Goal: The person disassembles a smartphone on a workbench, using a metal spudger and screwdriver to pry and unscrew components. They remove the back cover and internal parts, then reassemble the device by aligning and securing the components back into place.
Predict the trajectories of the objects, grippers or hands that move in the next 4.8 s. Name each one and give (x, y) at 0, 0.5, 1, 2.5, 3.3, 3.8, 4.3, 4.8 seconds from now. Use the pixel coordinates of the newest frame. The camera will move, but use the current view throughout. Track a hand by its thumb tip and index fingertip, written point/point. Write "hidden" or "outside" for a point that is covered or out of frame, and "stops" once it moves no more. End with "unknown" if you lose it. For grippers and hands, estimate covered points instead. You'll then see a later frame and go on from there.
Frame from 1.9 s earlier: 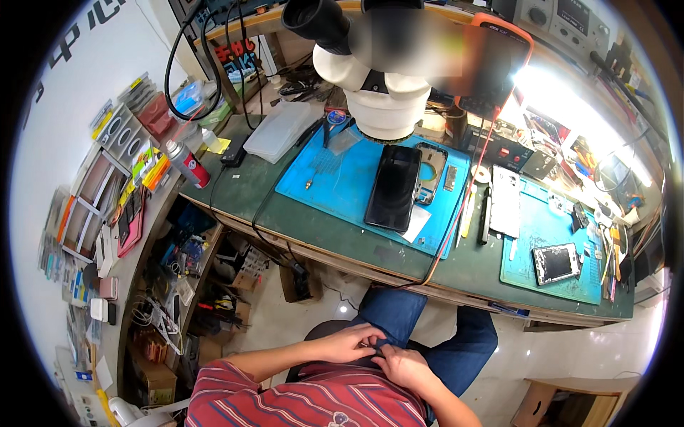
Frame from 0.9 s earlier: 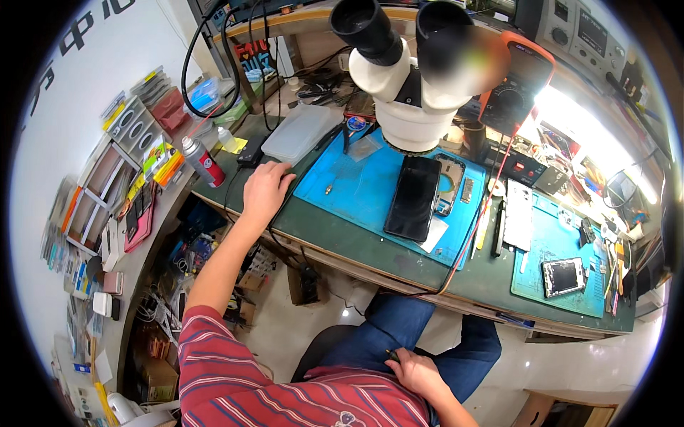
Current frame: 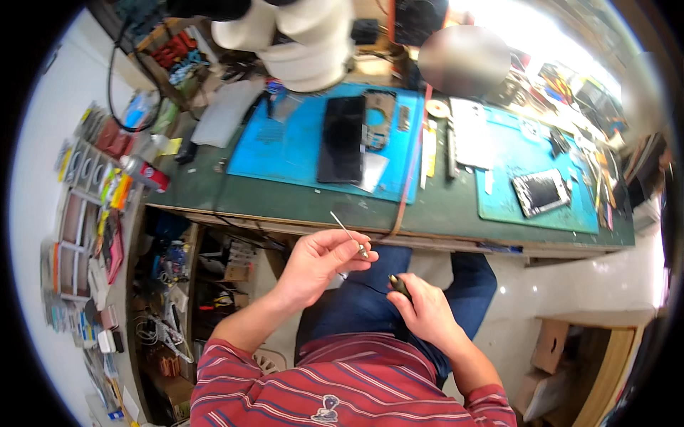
green electric rotary tool: (401, 287) (417, 289) (416, 294) (428, 317) (438, 318) (444, 339) (448, 335) (448, 341)
long needle bit with metal chuck: (354, 240) (396, 265) (394, 269) (413, 298) (426, 296) (432, 299) (439, 293) (444, 291)
left hand: (350, 239)/(364, 237) (397, 267)/(406, 266) (406, 281)/(404, 250) (413, 291)/(405, 273) (423, 305)/(429, 275) (426, 300)/(434, 276) (430, 299)/(443, 281) (444, 311)/(455, 315)
right hand: (388, 298)/(397, 283) (405, 297)/(412, 281) (403, 300)/(414, 286) (420, 320)/(422, 328) (429, 317)/(423, 328) (434, 314)/(424, 327) (443, 312)/(428, 324) (458, 319)/(435, 333)

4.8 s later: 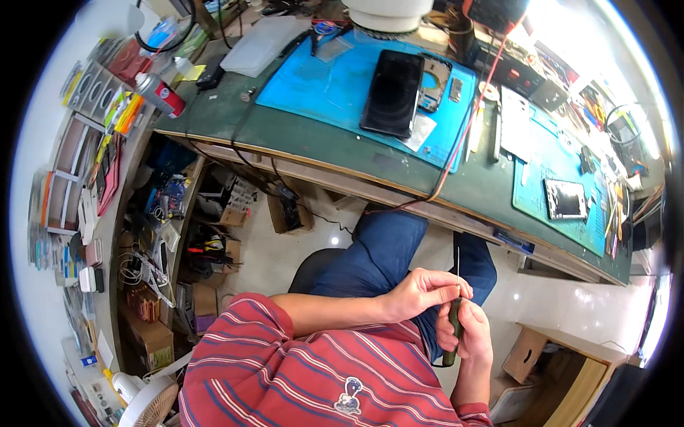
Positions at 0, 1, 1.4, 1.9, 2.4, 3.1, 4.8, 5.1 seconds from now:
green electric rotary tool: (454, 323) hidden hidden hidden hidden (598, 286) (597, 236) (595, 233)
long needle bit with metal chuck: (458, 271) hidden hidden hidden hidden (603, 254) (579, 216) (578, 215)
left hand: (456, 291)/(465, 298) outside/(369, 2) outside outside (369, 4)/(365, 3) (247, 28)/(245, 30) (525, 237)/(549, 186) (525, 238)/(548, 183)
right hand: (469, 303)/(442, 313) (476, 323)/(476, 318) (475, 319)/(476, 313) (476, 321)/(477, 313) (467, 325)/(468, 321) (592, 296)/(602, 273) (602, 257)/(602, 229) (603, 253)/(600, 226)

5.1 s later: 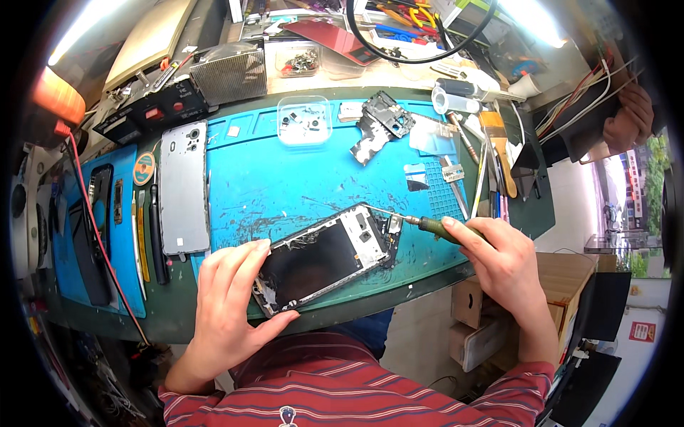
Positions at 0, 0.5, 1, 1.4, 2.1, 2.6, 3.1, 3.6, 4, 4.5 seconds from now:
green electric rotary tool: (445, 230) (446, 226) (439, 220) (427, 223) (426, 227) (425, 234) (409, 290) (408, 350) (443, 245) (436, 238)
long needle bit with metal chuck: (399, 216) (399, 213) (392, 213) (377, 219) (379, 220) (375, 227) (347, 296) (338, 353) (389, 223) (389, 225)
right hand: (473, 249)/(448, 221) (476, 239)/(447, 215) (472, 232)/(439, 210) (462, 232)/(426, 213) (456, 237)/(422, 217) (454, 245)/(425, 223) (436, 294)/(408, 285) (431, 357)/(402, 340) (463, 265)/(446, 235) (458, 250)/(436, 230)

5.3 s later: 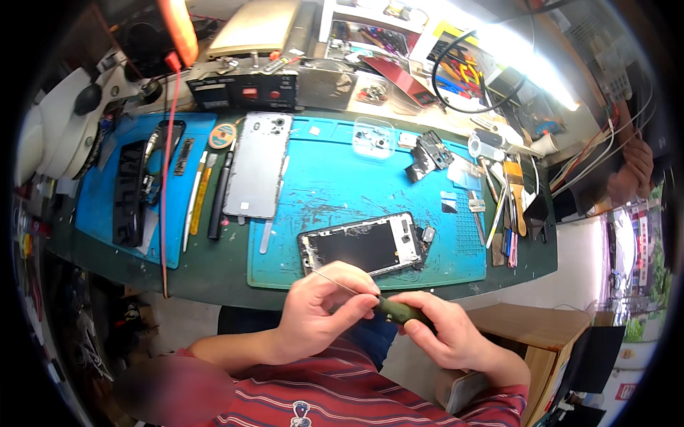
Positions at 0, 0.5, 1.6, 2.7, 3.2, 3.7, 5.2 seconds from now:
green electric rotary tool: (404, 313) (394, 335) (402, 343) (378, 328) (374, 334) (375, 345) (483, 261)
long needle bit with metal chuck: (352, 290) (369, 318) (384, 315) (357, 301) (351, 306) (348, 318) (450, 233)
left hand: (368, 304)/(375, 287) (377, 332)/(385, 320) (394, 337)/(400, 329) (371, 320)/(383, 311) (370, 326)/(376, 319) (367, 339)/(374, 338) (321, 291)/(321, 217)
right hand: (403, 329)/(392, 298) (371, 339)/(379, 323) (381, 341)/(388, 325) (361, 338)/(372, 317) (355, 338)/(369, 323) (354, 356)/(365, 332) (490, 287)/(487, 252)

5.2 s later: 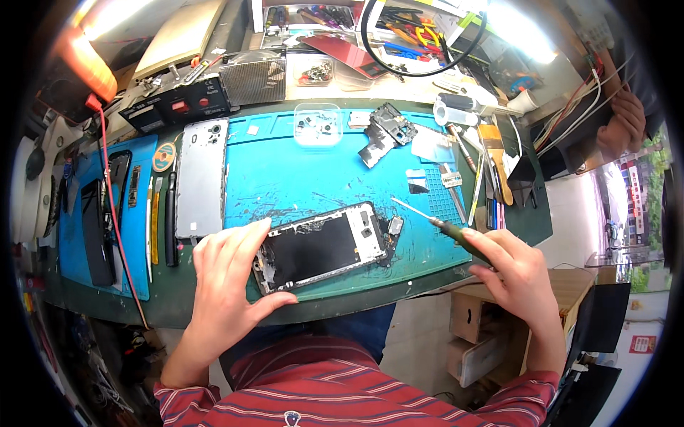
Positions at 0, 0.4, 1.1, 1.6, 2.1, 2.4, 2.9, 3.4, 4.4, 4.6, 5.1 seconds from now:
green electric rotary tool: (465, 241) (442, 233) (437, 240) (433, 241) (420, 245) (417, 246) (420, 247) (415, 246) (408, 248) (407, 246) (400, 247)
long needle bit with metal chuck: (423, 215) (398, 223) (395, 224) (391, 226) (377, 232) (374, 232) (379, 233) (372, 230) (365, 233) (363, 232) (358, 234)
right hand: (477, 269)/(468, 232) (469, 251)/(440, 230) (457, 258)/(434, 236) (455, 260)/(430, 237) (445, 264)/(413, 242) (440, 267)/(411, 243) (440, 269)/(415, 244) (436, 268)/(409, 241) (432, 271)/(405, 245) (432, 268)/(403, 242) (428, 271)/(397, 244)

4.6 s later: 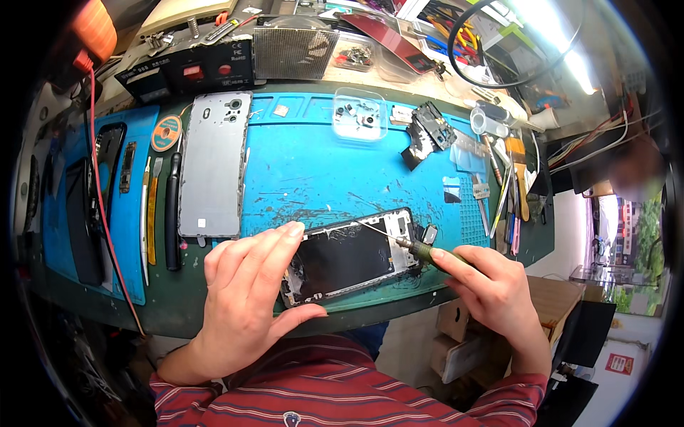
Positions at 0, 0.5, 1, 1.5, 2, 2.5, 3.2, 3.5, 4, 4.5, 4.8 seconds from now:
green electric rotary tool: (435, 256) (429, 257) (430, 261) (428, 260) (426, 279) (418, 372) (451, 259) (447, 258) (446, 263) (428, 262) (426, 265)
long needle bit with metal chuck: (390, 237) (385, 239) (387, 240) (386, 239) (379, 260) (354, 371) (417, 237) (413, 234) (410, 239) (385, 237) (382, 239)
right hand: (455, 280)/(435, 253) (452, 282)/(430, 255) (450, 287)/(429, 260) (449, 286)/(430, 258) (446, 301)/(428, 282) (428, 390)/(406, 365) (466, 282)/(456, 255) (460, 281)/(449, 254) (456, 286)/(445, 258) (448, 286)/(429, 260) (444, 287)/(424, 261)

